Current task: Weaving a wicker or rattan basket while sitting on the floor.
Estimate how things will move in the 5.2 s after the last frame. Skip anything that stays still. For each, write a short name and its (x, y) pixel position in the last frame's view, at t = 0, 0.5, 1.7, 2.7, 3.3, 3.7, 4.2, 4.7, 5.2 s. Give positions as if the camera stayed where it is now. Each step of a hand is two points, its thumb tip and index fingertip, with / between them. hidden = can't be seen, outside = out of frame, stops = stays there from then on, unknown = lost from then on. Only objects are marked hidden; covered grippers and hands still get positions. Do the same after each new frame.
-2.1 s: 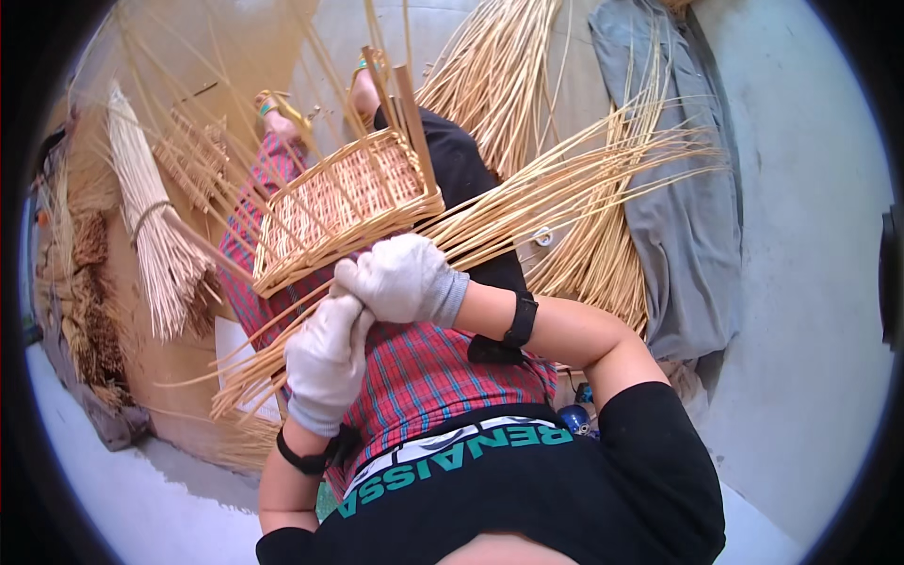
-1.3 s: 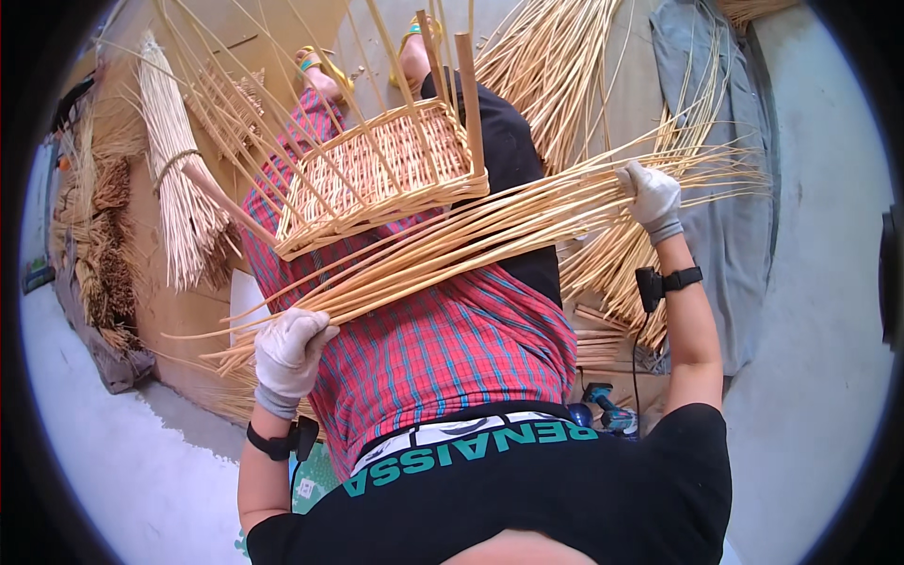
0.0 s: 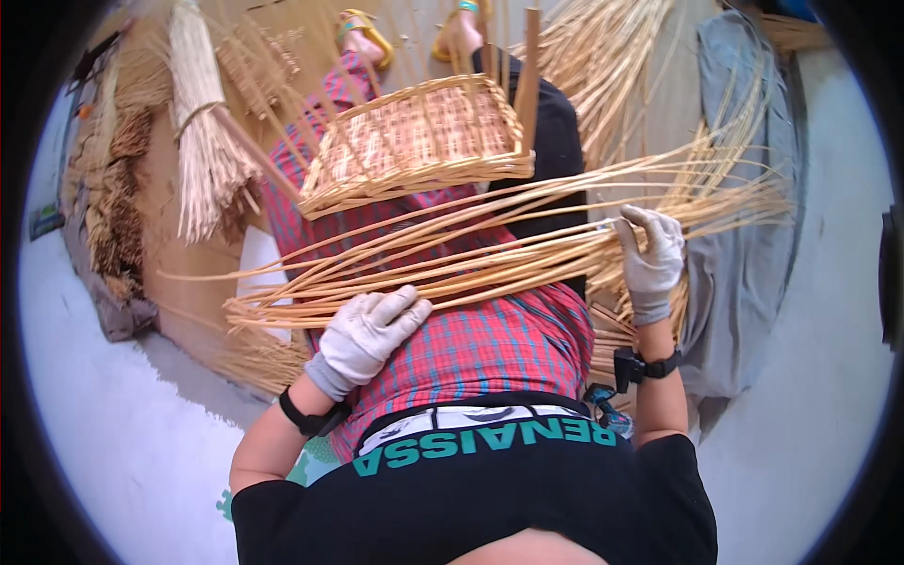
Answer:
long bundle of wicker rods: (480, 261) (422, 274) (504, 251) (549, 255) (591, 276) (598, 284) (585, 284) (588, 285) (597, 280)
few thin wicker strands: hidden hidden hidden hidden (661, 70) (672, 88) (680, 85) stops
left hand: (399, 329)/(426, 307) (411, 344)/(424, 317) (405, 261)/(403, 252) (405, 297)/(408, 248) (459, 322)/(447, 278) (468, 319)/(451, 278) (472, 315)/(447, 279) (476, 316)/(448, 280) (482, 314)/(456, 277)
right hand: (622, 223)/(629, 211) (517, 259)/(513, 243) (603, 202)/(608, 196) (593, 210)/(600, 210) (596, 120)/(603, 131) (624, 151)/(629, 152) (604, 102)/(616, 97) (606, 113)/(613, 119) (604, 125)/(610, 126)

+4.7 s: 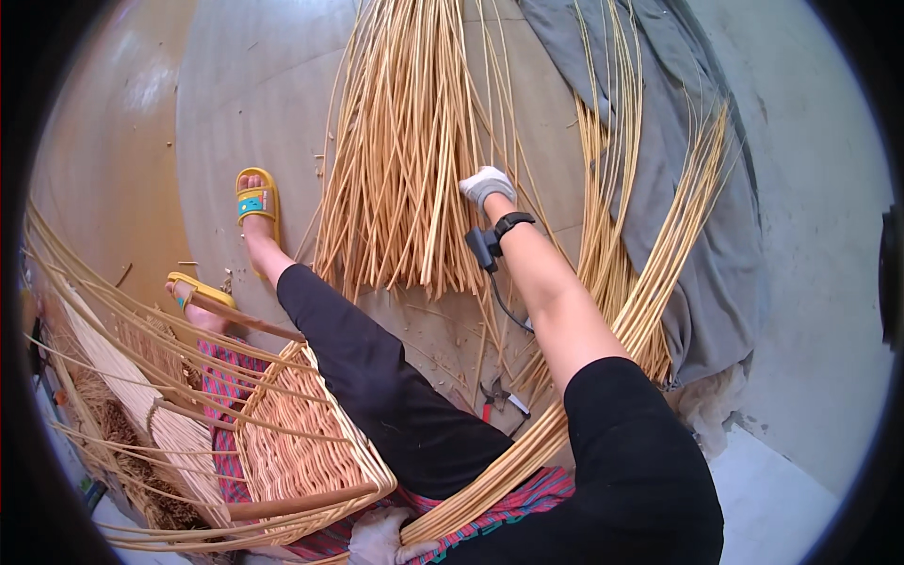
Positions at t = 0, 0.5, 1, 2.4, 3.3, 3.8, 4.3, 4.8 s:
long bundle of wicker rods: (534, 445) (540, 439) (539, 426) (513, 420) (499, 451) (415, 498) stops
handful of wicker rods: (473, 134) (480, 144) (480, 135) (474, 108) (449, 78) (251, 361) (257, 549) (348, 432)
left hand: (442, 547)/(411, 512) (444, 547)/(413, 512) (444, 545)/(415, 513) (445, 547)/(414, 514) (446, 548)/(422, 518) (398, 545)/(374, 522) outside (294, 564)/(296, 556)
right hand: (465, 185)/(477, 179) (471, 197)/(481, 185) (468, 204)/(466, 193) (482, 191)/(474, 198) (441, 120)/(425, 157) (232, 477)/(234, 511) outside (329, 517)/(306, 516)

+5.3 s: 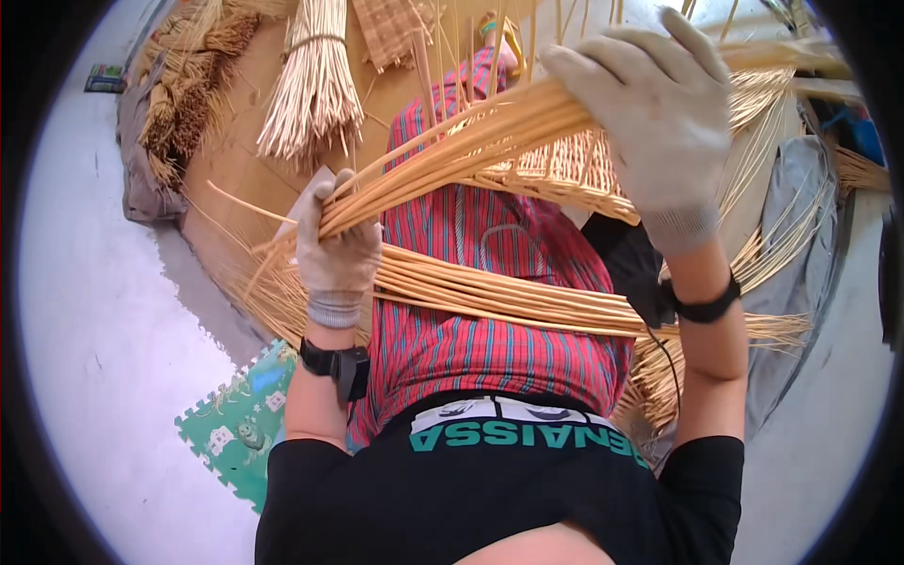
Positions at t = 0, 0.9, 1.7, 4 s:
long bundle of wicker rods: (501, 298) (507, 296) (628, 305) (628, 305)
handful of wicker rods: (516, 124) (517, 227) (517, 227) hidden
single wicker rod: hidden hidden (793, 278) (674, 201)
left hand: (306, 204)/(322, 192) (373, 224)/(390, 232) (600, 254)/(581, 261) (617, 200)/(608, 200)
right hand: (586, 98)/(553, 74) (586, 288)/(587, 276) (763, 272)/(762, 252) (718, 183)/(726, 177)

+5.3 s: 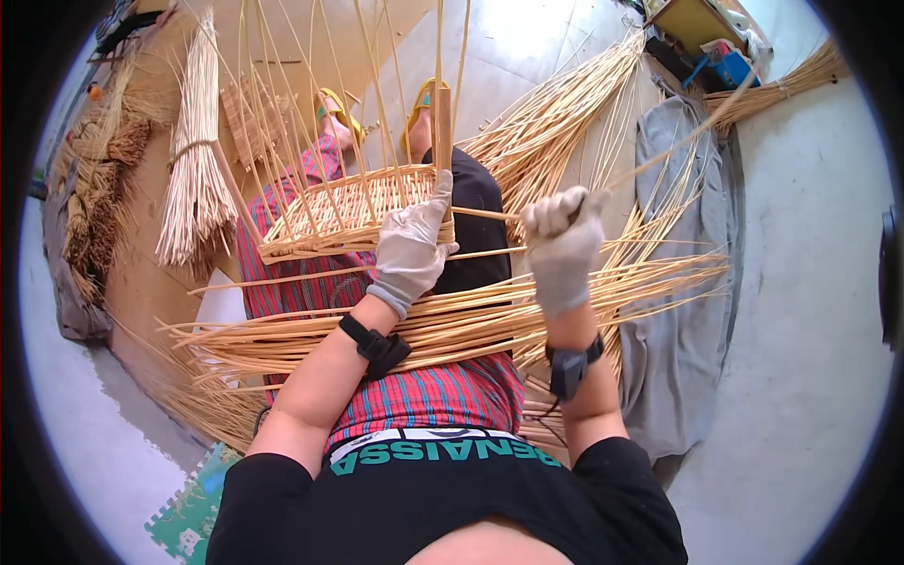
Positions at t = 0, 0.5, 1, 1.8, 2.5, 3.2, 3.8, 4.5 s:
single wicker rod: (572, 216) (361, 249) (467, 117) (497, 75) stops
single wicker rod: (487, 253) (487, 253) (487, 253) (374, 256) (545, 218) (564, 202) (462, 177) (521, 200)
left hand: (453, 244)/(445, 176) (390, 216)/(376, 180) (454, 173)/(452, 169) (335, 279)/(336, 271) (352, 250)/(349, 224) (415, 229)/(414, 227) (413, 215)/(415, 225) (358, 277)/(365, 239)
right hand: (606, 194)/(565, 198) (443, 191)/(436, 190) (420, 212)/(445, 206) (453, 209)/(467, 190) (557, 216)/(564, 210) (528, 211)/(536, 205) (469, 186)/(469, 172) (429, 302)/(434, 296)

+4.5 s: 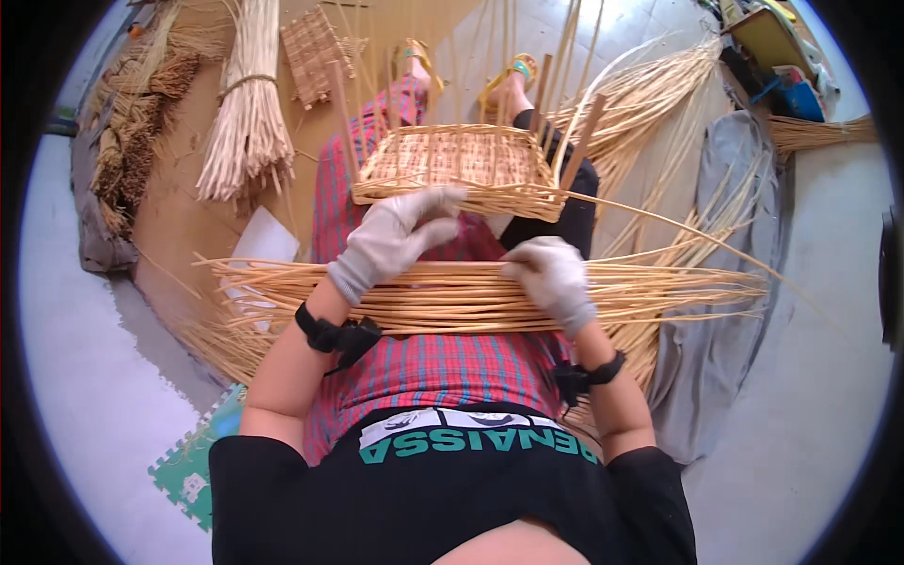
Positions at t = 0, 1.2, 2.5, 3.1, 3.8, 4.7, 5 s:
single wicker rod: (664, 219) (664, 219) (664, 219) (664, 219) (720, 155) (625, 165) hidden
single wicker rod: (480, 264) (507, 198) (646, 227) (524, 32) (712, 223) stops
left hand: (445, 235)/(457, 197) (408, 190)/(447, 162) (480, 200)/(470, 193) (477, 169)/(473, 189) (487, 171)/(477, 188) (505, 195)/(505, 146) (482, 196)/(494, 146)
right hand: (511, 272)/(515, 267) (515, 211)/(516, 191) (577, 212)/(585, 213) (520, 29)/(518, 21) (599, 192)/(587, 190) (604, 151)/(614, 142) (475, 103)/(476, 112)

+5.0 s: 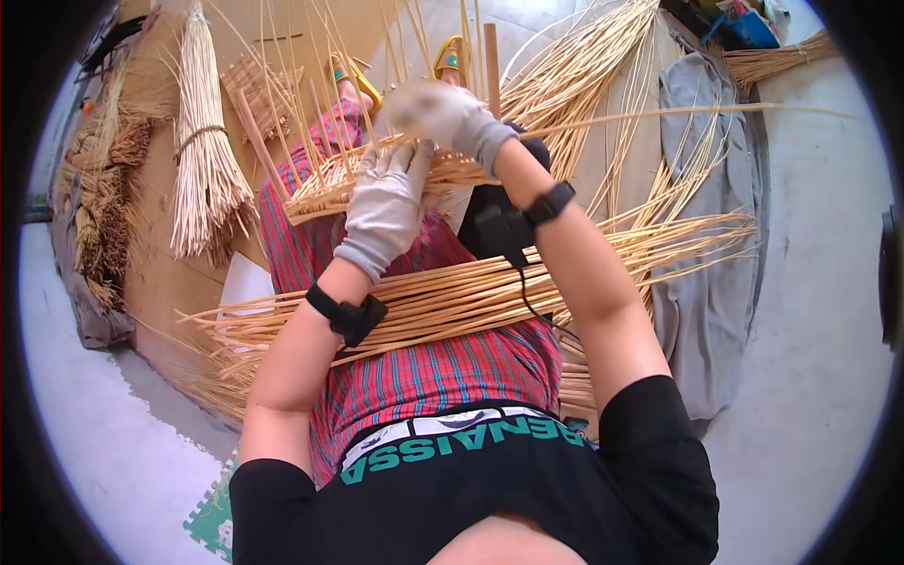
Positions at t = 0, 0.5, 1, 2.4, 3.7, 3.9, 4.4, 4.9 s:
partly woven wicker basket: (384, 177) (390, 168) (398, 132) (398, 177) (390, 182) (390, 182) (404, 178) (406, 173)
long bundle of wicker rods: (459, 294) (459, 294) (459, 294) (459, 294) (467, 317) (441, 319) stops
small tape measure: hidden hidden hidden hidden hidden hidden (609, 331) (463, 218)
left hand: (427, 198)/(427, 146) (428, 176)/(429, 129) (356, 165)/(343, 115) (372, 235)/(367, 167) (420, 318)/(422, 297) (325, 246)/(317, 223) (306, 222)/(314, 203) (322, 226)/(329, 202)
right hand: (395, 110)/(402, 117) (401, 80)/(406, 94) (439, 151)/(437, 87) (428, 213)/(392, 183) (550, 272)/(553, 272) (561, 272)/(563, 274) (618, 310)/(590, 318) (459, 220)/(467, 206)

